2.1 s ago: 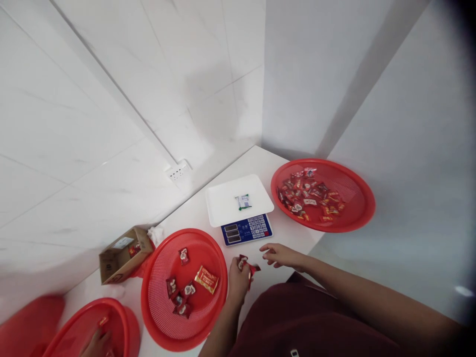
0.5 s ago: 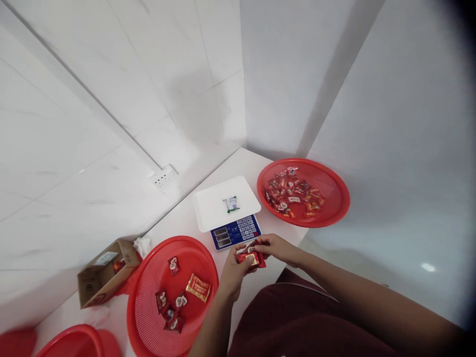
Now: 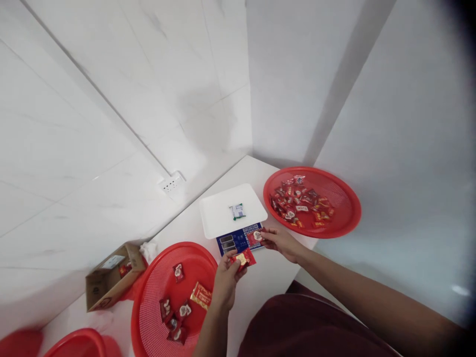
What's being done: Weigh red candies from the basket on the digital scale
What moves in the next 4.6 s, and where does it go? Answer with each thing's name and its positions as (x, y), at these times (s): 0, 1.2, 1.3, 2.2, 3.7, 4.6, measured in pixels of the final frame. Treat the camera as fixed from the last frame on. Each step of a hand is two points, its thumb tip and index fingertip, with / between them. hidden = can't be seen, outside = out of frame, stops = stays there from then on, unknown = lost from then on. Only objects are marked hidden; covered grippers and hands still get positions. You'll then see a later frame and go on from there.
dark red candy with white picture: (256, 237) (212, 222) (212, 222) (223, 211) stops
red candy with gold print: (245, 259) (252, 252) (255, 255) (250, 209) stops
left hand: (240, 257)/(236, 252) (245, 249)/(241, 246) (248, 250)/(243, 246) (232, 221)/(226, 211) (263, 238)/(255, 230) (238, 244)/(252, 242)
right hand: (257, 232)/(258, 233) (257, 242)/(250, 234) (257, 248)/(252, 241) (289, 213)/(288, 203) (260, 232)/(255, 229) (253, 236)/(251, 227)

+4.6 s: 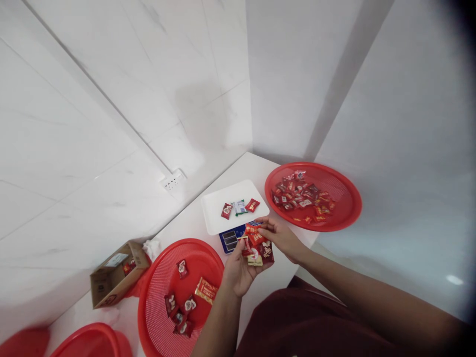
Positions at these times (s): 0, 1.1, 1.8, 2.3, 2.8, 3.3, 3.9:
small orange candy: (251, 230) (252, 216) stops
small red and white candy: hidden (237, 253) (232, 252) (235, 249) (232, 248) (237, 251) (232, 220)
gold and red candy: (254, 257) (243, 262) (238, 260) (245, 260) (241, 258) (248, 259) (259, 241)
bright orange-red candy: (256, 239) (255, 223) (262, 230) (270, 258) (273, 251) (272, 264) (279, 250)
dark red candy with white print: (266, 251) (253, 253) (248, 252) (255, 248) (259, 239) (259, 257) (268, 242)
left hand: (243, 239)/(256, 236) (234, 245)/(238, 236) (228, 246)/(232, 236) (232, 243)/(237, 232) (226, 242)/(234, 234) (232, 241)/(242, 239) (225, 216)/(229, 219)
right hand: (257, 230)/(255, 222) (251, 213)/(252, 211) (257, 218)/(253, 221) (252, 242)/(247, 242) (257, 231)/(255, 238) (248, 246)/(245, 247) (261, 232)/(258, 233)

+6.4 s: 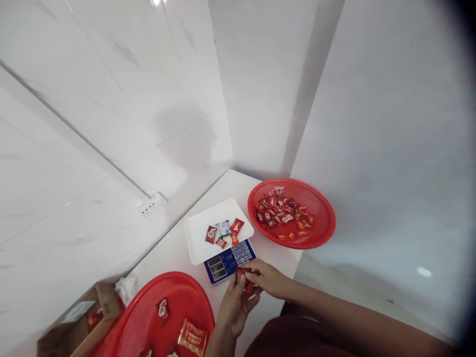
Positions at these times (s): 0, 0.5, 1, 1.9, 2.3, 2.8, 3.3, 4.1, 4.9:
small red and white candy: (221, 243) (221, 243) (221, 243) (221, 243) (221, 243) (221, 243) (221, 243) (224, 246) (246, 305)
gold and red candy: hidden hidden hidden hidden hidden hidden hidden (279, 319) (270, 315)
bright orange-red candy: (249, 289) (236, 289) (226, 306) (226, 350) (228, 348) hidden hidden (264, 325) hidden
dark red candy with white print: (243, 275) (234, 270) (223, 289) (221, 333) (223, 330) hidden hidden hidden hidden
left hand: (245, 274)/(246, 269) (218, 262)/(230, 262) (215, 276)/(221, 275) (214, 310)/(221, 312) (218, 306)/(225, 310) (254, 299)/(252, 290) (264, 303)/(248, 273) (227, 250)/(225, 242) (245, 302)/(246, 305)
right hand: (245, 276)/(238, 273) (263, 221)/(258, 216) unknown

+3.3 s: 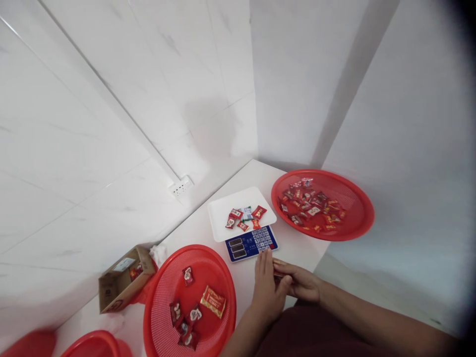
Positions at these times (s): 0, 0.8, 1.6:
small red and white candy: (242, 226) (245, 228) (266, 278)
gold and red candy: hidden (301, 291) (290, 288)
left hand: (285, 277)/(270, 251) (249, 231)/(247, 224) (266, 272)/(267, 277)
right hand: (273, 266)/(266, 259) (290, 284)/(279, 278) (275, 277)/(272, 275)

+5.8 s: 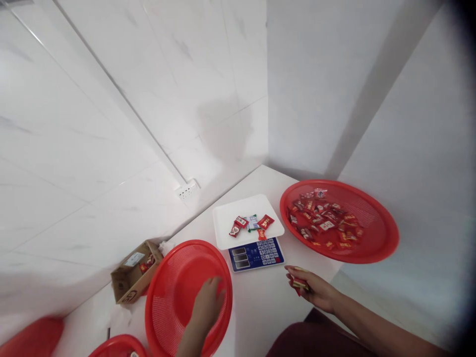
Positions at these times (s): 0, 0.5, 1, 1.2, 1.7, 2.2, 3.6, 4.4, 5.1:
white and green packet: (252, 222) (252, 222) (252, 222) (252, 222) (247, 218) hidden (215, 277) stops
dark red candy with white picture: (235, 231) (221, 242) (205, 255) hidden hidden hidden (191, 333) stops
red candy with gold print: (266, 222) (266, 222) (266, 222) (266, 222) (267, 221) (247, 212) (200, 277) stops
red candy with white label: (241, 222) (243, 222) (223, 253) (215, 266) (193, 299) stops
gold and red candy: (300, 285) (303, 281) (297, 274) (293, 275) (314, 283) (312, 280) (266, 265) (266, 227) (258, 226)
bright orange-red candy: hidden hidden hidden hidden hidden hidden hidden (241, 257) (250, 263)
dark red candy with white print: hidden hidden hidden hidden hidden hidden hidden (258, 261) (278, 252)
left hand: (221, 292)/(224, 279) (239, 227)/(244, 220) (207, 257)/(209, 250) (222, 259)/(215, 247) (270, 227)/(265, 214) (251, 209)/(251, 209) (262, 263)/(261, 256) (248, 260)/(245, 255) (243, 258)/(244, 253)
right hand: (286, 269)/(288, 267) (290, 260)/(290, 258) (288, 254)/(287, 252) (282, 255)/(281, 254) (300, 258)/(300, 256) (298, 254)/(297, 253) (266, 250)/(258, 247) (270, 226)/(271, 225) (274, 253)/(274, 253)

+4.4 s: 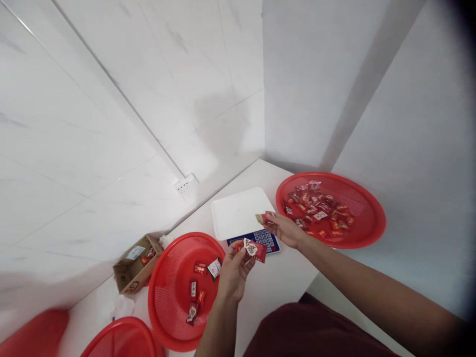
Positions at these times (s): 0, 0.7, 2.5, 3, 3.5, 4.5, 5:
bright orange-red candy: (239, 246) (247, 251) (219, 224) stops
dark red candy with white print: (254, 250) (274, 242) (225, 212) stops
handful of red candies: hidden hidden (323, 200) (324, 201) (325, 202) (263, 248) (263, 256)
left hand: (244, 247)/(242, 243) (240, 245)/(241, 242) (233, 249)/(233, 249) (240, 240)/(238, 241) (246, 240)/(243, 240) (255, 246)/(246, 232) (255, 249)/(255, 244)
right hand: (266, 216)/(267, 215) (269, 241)/(269, 241) unknown

